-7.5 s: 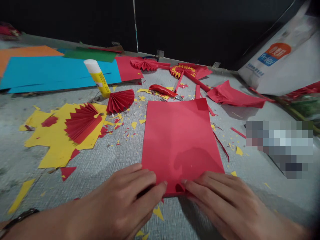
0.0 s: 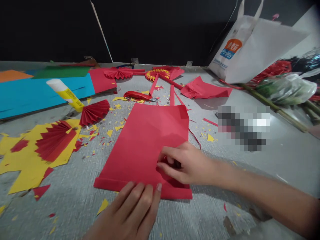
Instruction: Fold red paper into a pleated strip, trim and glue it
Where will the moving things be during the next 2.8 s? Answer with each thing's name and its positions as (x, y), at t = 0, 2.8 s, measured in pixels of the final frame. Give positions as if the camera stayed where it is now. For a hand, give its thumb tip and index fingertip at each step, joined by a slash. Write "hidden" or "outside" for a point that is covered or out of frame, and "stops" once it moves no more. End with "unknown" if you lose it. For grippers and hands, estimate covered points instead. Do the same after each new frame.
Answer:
left hand: (141, 218)/(161, 193) (164, 226)/(183, 216)

